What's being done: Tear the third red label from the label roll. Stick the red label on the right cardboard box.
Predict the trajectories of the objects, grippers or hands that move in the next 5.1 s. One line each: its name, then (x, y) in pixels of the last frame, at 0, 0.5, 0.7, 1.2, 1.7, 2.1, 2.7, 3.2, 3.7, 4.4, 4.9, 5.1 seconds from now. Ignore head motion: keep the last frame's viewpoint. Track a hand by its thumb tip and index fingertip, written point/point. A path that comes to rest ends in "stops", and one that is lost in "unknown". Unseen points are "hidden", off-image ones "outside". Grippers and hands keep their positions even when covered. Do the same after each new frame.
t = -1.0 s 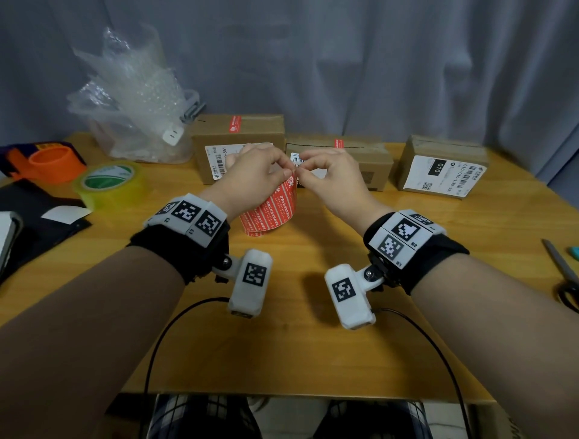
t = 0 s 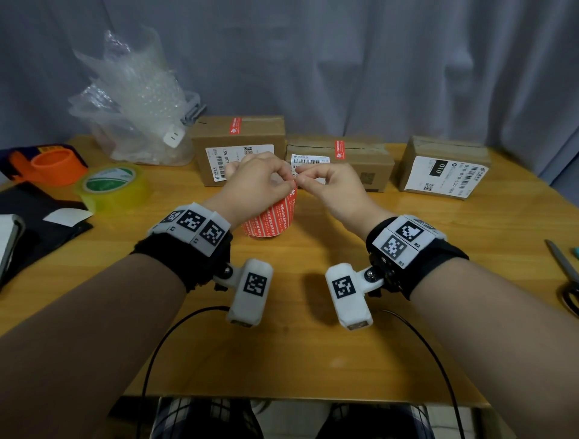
roll of red labels: (269, 213) (271, 213) (271, 213) (268, 209) (261, 196) stops
red label: (293, 189) (296, 186) (296, 182) (311, 176) (337, 155) (349, 144) (441, 131) (467, 121) (457, 147) (452, 151) stops
left hand: (299, 177)/(295, 181) (309, 172)/(296, 177) (300, 170)/(293, 178) (267, 169)/(263, 176) (311, 154)/(292, 143) (346, 156)/(332, 150) (439, 132)/(431, 139) (441, 171)/(430, 132) (436, 185)/(429, 146) (440, 176)/(441, 150) (438, 176)/(453, 153) (437, 175)/(453, 163)
right hand: (295, 178)/(291, 183) (299, 174)/(295, 178) (300, 171)/(295, 176) (325, 167)/(323, 180) (353, 142)/(347, 153) (368, 136)/(365, 148) (440, 125)/(441, 122) (466, 117)/(469, 119) (451, 146)/(459, 146) (443, 154)/(449, 148) (443, 159)/(449, 150) (442, 159)/(451, 150)

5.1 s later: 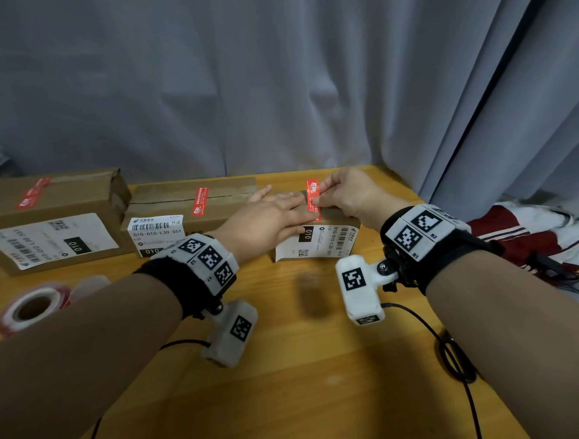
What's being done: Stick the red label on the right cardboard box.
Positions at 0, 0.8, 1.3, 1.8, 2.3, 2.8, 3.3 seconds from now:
left hand: (304, 226)/(321, 208) (305, 227)/(321, 211) (302, 228)/(319, 213) (304, 226)/(318, 213) (305, 220)/(314, 209) (301, 221)/(302, 212) (295, 219)/(303, 210)
right hand: (311, 203)/(317, 195) (304, 200)/(318, 198) (304, 182)/(328, 182) (317, 203)/(306, 191) (311, 202)/(304, 198) (322, 222)/(307, 208) (308, 209)/(302, 197)

